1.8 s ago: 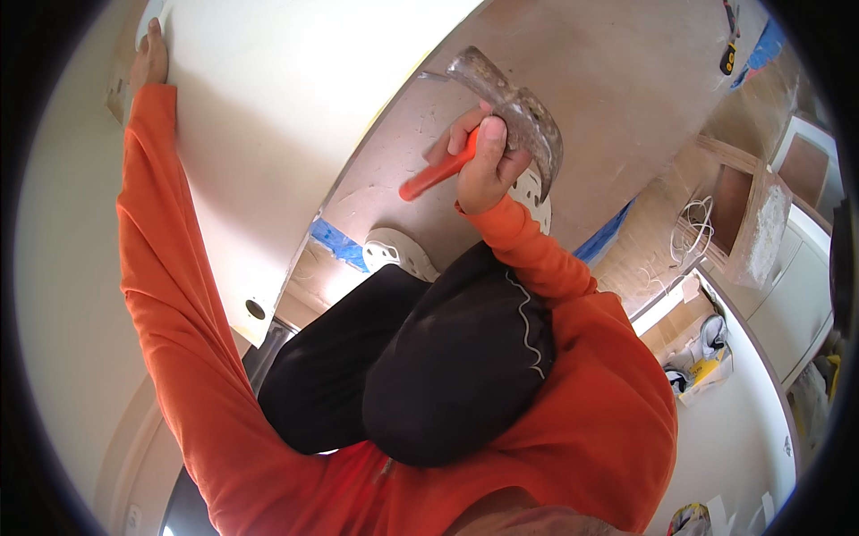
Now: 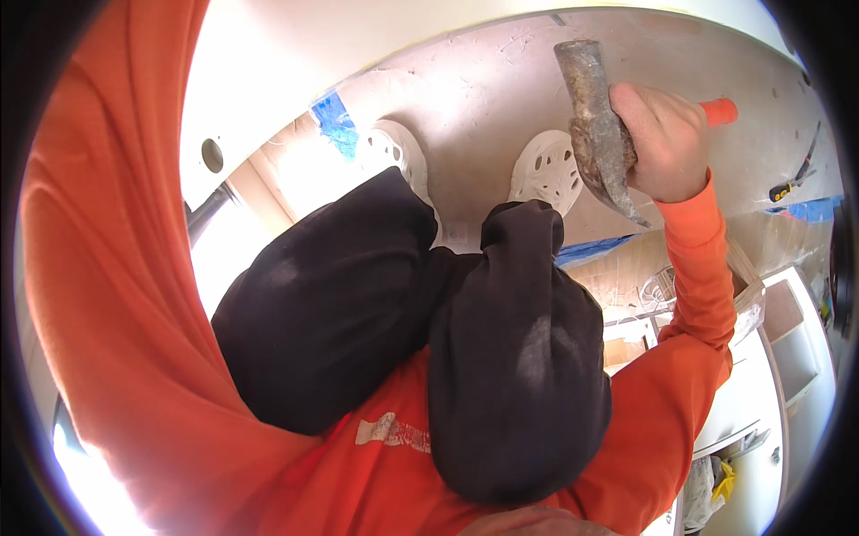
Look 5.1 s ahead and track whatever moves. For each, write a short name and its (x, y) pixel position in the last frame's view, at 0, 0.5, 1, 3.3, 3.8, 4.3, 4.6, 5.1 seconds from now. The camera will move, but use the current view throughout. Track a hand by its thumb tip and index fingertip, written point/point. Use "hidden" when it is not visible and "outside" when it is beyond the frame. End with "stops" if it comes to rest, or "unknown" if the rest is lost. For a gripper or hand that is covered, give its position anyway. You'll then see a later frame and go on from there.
claw hammer with orange handle: (644, 127) (625, 121) (603, 99) (432, 169) (405, 186) (360, 183) (351, 201) (319, 226)
right hand: (605, 125)/(606, 100) (582, 109)/(584, 89) (563, 107)/(560, 96) (396, 212)/(374, 154) (385, 225)/(345, 171) (347, 228)/(307, 176) (332, 237)/(299, 184) (299, 240)/(278, 194)

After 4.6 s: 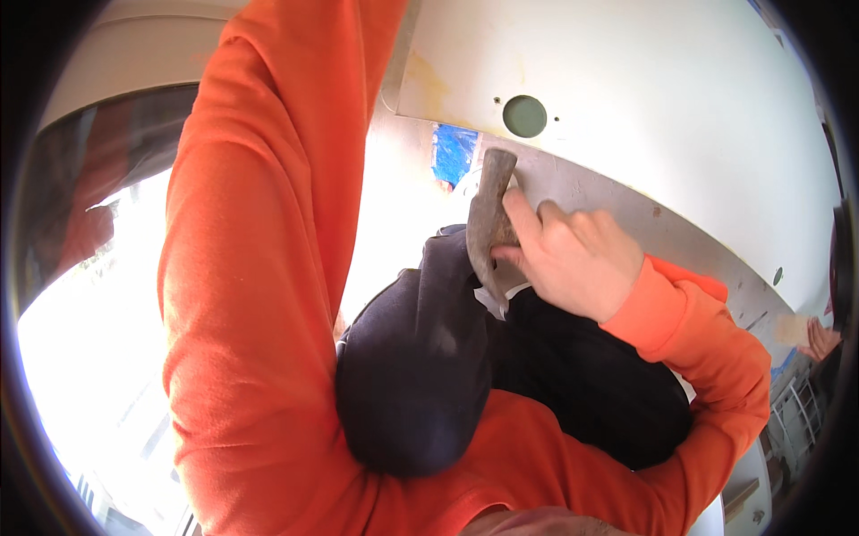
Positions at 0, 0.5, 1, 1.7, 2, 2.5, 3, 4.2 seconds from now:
claw hammer with orange handle: (577, 249) (532, 245) (472, 220) (463, 209) (454, 218) (450, 226) (497, 230) (609, 279)
right hand: (516, 255)/(527, 196) (483, 236)/(499, 185) (423, 221)/(440, 171) (409, 232)/(433, 176) (400, 228)/(425, 175) (399, 224)/(427, 175) (464, 235)/(483, 195) (567, 295)/(586, 246)

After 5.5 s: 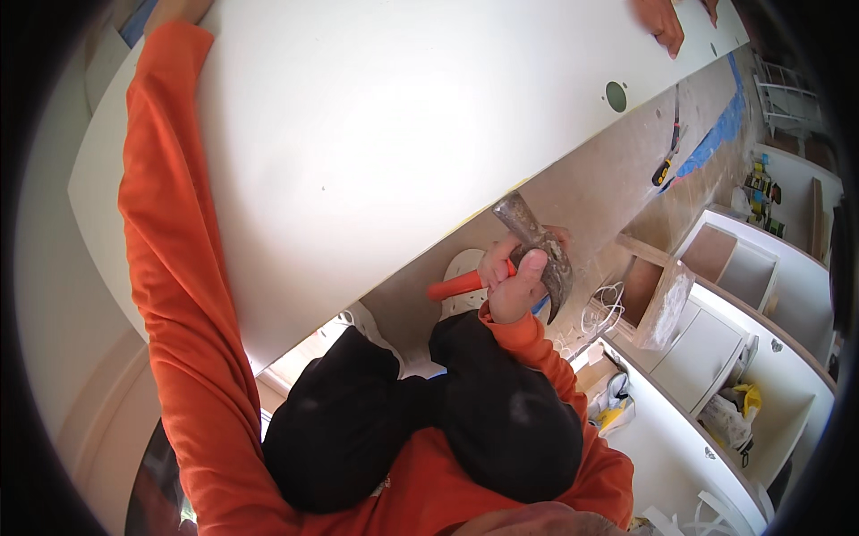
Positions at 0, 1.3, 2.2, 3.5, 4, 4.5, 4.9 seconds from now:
claw hammer with orange handle: (503, 272) (617, 234) (689, 276) (641, 156) (640, 146) (623, 145) (615, 133)
left hand: outside (585, 127)/(629, 69) (599, 118)/(626, 59) (620, 16)/outside unknown
right hand: (538, 256)/(530, 228) (619, 193)/(625, 187) (725, 233)/(708, 218) (674, 123)/(663, 118) (675, 120)/(661, 113) (664, 114)/(648, 110) (659, 116)/(643, 118)

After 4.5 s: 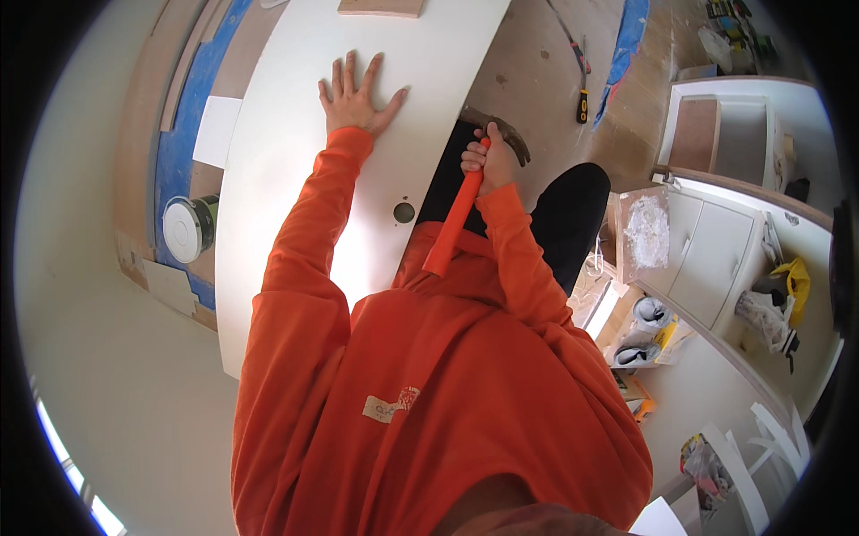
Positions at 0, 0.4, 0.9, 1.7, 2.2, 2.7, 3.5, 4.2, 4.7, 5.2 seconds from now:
claw hammer with orange handle: (471, 185) (455, 197) (456, 204) (453, 194) (454, 209) (446, 219) (647, 253) (644, 238) (656, 239) (656, 239)
right hand: (495, 121)/(480, 132) (482, 139)/(473, 151) (475, 137)/(467, 151) (480, 136)/(470, 144) (476, 145)/(467, 157) (466, 158)/(456, 172) (642, 239)/(640, 243) (639, 236)/(651, 241) (585, 53)/(596, 41) (568, 108)/(577, 110)

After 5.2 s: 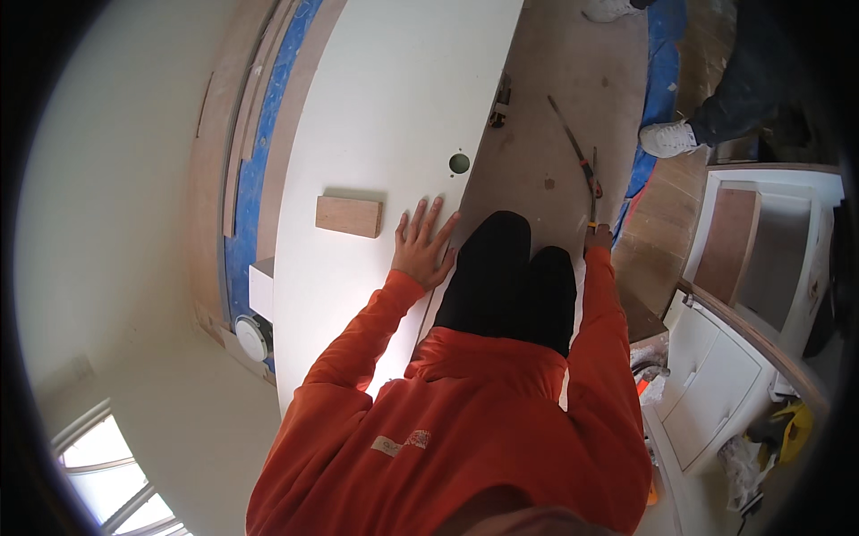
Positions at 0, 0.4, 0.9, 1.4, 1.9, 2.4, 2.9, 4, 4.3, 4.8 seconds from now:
metal file with black and yellow handle: (595, 204) (582, 195) (576, 212) (500, 191) (496, 121) (519, 125) (510, 133) (517, 101) (567, 191) (560, 210)
left hand: (451, 250)/(458, 213) (438, 257)/(447, 225) (452, 221)/(462, 186) (466, 175)/(432, 126) (473, 181)/(431, 122) (437, 94)/(422, 71) (431, 95)/(420, 71) (443, 98)/(432, 70) (487, 141)/(490, 104) (470, 135)/(479, 100)
right hand: (583, 223)/(594, 222) (570, 221)/(582, 212) (575, 224)/(575, 222) (509, 207)/(516, 213) (508, 133)/(518, 145) (525, 140)/(532, 149) (520, 148)/(529, 160) (524, 116)/(533, 130) (567, 203)/(575, 205) (554, 212)/(561, 204)

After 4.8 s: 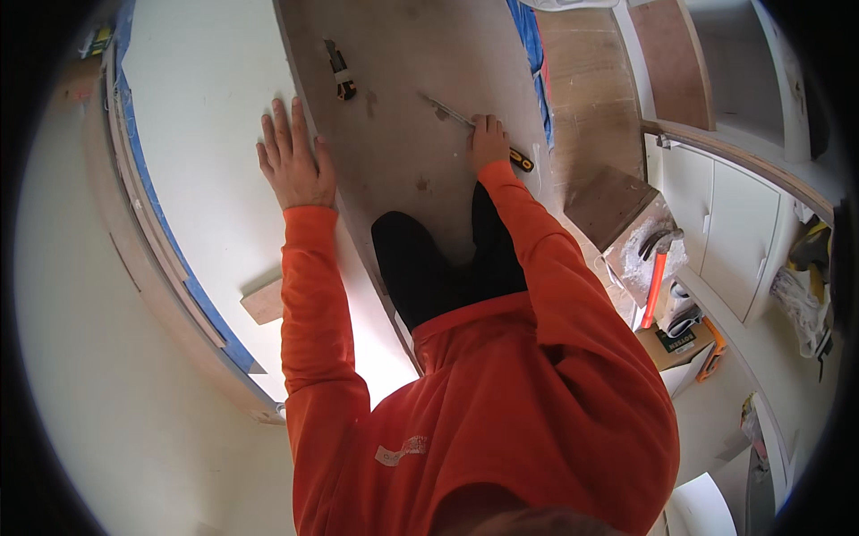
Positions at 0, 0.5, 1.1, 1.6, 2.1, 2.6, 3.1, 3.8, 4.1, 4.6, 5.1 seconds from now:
black and yellow utility knife: (341, 71) (336, 59) outside outside outside (285, 26) (277, 48) (312, 61) (332, 98) (331, 135) (674, 267)
left hand: (318, 138)/(299, 98) (323, 149)/(304, 104) (330, 142)/(309, 97) (305, 136)/(300, 107) (267, 141)/(255, 119) (271, 137)/(257, 116) (272, 137)/(257, 115) (266, 121)/(238, 100) unknown
right hand: (474, 134)/(476, 122) (336, 65)/(341, 50) outside outside outside (300, 13)/(294, 4) (302, 25)/(294, 21) (319, 43)/(308, 42) (330, 79)/(319, 76) (346, 105)/(342, 95) (692, 178)/(696, 193)

